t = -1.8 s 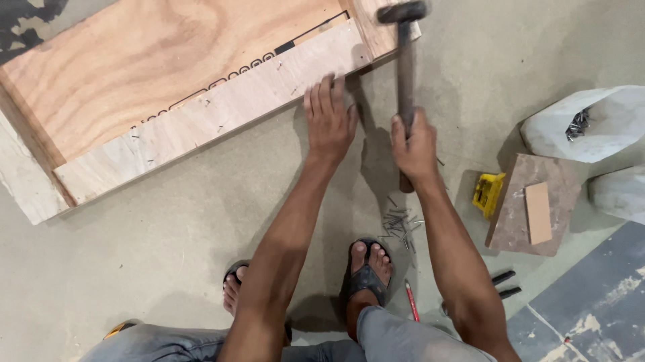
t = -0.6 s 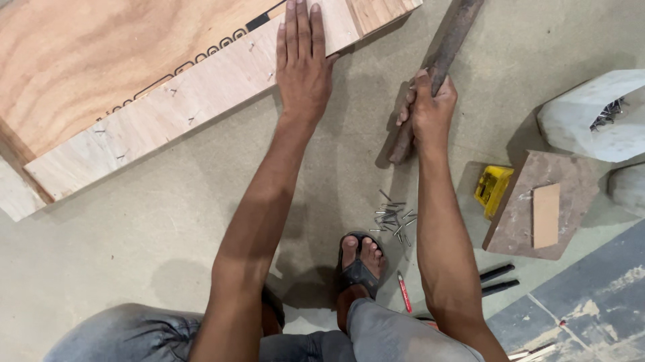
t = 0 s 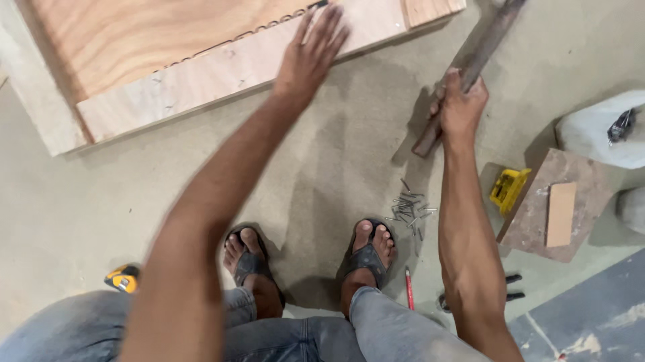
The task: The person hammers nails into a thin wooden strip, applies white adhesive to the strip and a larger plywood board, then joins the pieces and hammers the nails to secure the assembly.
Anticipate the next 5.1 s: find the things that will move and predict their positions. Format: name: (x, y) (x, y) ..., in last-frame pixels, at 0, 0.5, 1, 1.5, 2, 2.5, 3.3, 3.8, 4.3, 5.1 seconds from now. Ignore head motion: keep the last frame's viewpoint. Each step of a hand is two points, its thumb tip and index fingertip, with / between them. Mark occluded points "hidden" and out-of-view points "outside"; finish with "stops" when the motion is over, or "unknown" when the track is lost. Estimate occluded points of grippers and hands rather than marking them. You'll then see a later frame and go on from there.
ball-peen hammer with wooden handle: (482, 55) (460, 29) (294, 65) (346, 74) (280, 81) (269, 92) (281, 86) (288, 92) (273, 115) (292, 111)
left hand: (314, 66)/(351, 27) (230, 112)/(222, 115) (266, 131)/(242, 100) (257, 126)/(241, 97) (256, 131)/(245, 96) (256, 132)/(250, 97) (251, 131)/(246, 94) (253, 131)/(247, 92) (255, 127)/(251, 93) (262, 143)/(260, 119)
right hand: (452, 65)/(452, 73) (417, 29)/(431, 40) (291, 124)/(296, 109) (288, 126)/(295, 126) (286, 113)/(296, 118) (280, 117)/(289, 114) (286, 112)/(297, 108) (294, 112)/(304, 106) (289, 137)/(300, 135) (290, 146)/(296, 142)

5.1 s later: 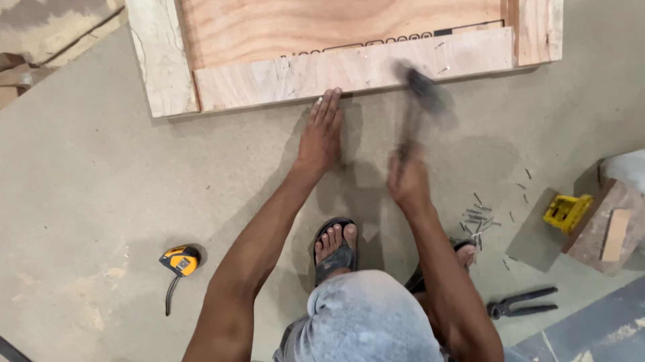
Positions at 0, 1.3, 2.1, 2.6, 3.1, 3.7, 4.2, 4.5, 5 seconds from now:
ball-peen hammer with wooden handle: (412, 119) (478, 136) (383, 76) (360, 72) (432, 76) (329, 95) (319, 106) (319, 103) (311, 104)
left hand: (333, 135)/(338, 110) (330, 124)/(334, 100) (284, 136)/(280, 111) (283, 140)/(280, 122) (280, 140)/(280, 120) (278, 142)/(279, 120) (277, 140)/(280, 128) stops
right hand: (397, 151)/(403, 149) (405, 147)/(407, 146) (370, 125)/(376, 121) (349, 126)/(357, 122) (356, 126)/(353, 134) (328, 131)/(335, 133) (330, 135)/(338, 128) (328, 129)/(337, 124) (326, 133)/(334, 132)

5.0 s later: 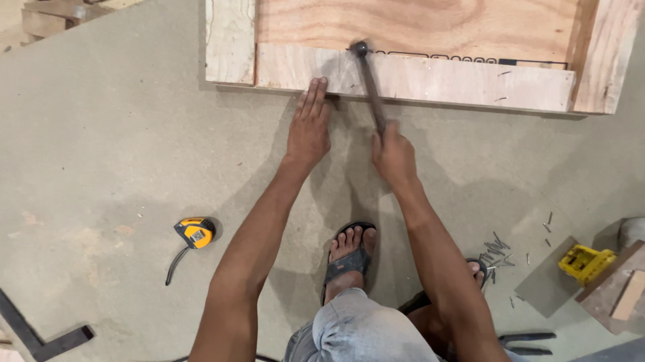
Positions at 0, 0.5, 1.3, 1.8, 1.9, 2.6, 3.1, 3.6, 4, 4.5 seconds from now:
ball-peen hammer with wooden handle: (374, 99) (469, 90) (392, 118) (408, 108) (482, 155) (373, 128) (384, 119) (382, 123) (380, 125) (503, 169)
left hand: (321, 124)/(327, 110) (320, 123)/(326, 109) (322, 119)/(328, 106) (317, 124)/(324, 99) (318, 122)/(325, 101) (317, 119)/(323, 106) (307, 100)/(273, 60) (242, 84)/(215, 40) (194, 84)/(208, 38) (457, 125)/(481, 92)
right hand: (380, 133)/(387, 134) (419, 137)/(417, 136) (389, 150)/(399, 147) (394, 158)/(401, 156) (404, 169)/(407, 165) (370, 154)/(380, 150) (375, 143)/(376, 140) (371, 145)/(371, 144) (370, 147)/(370, 145) (476, 184)/(472, 186)

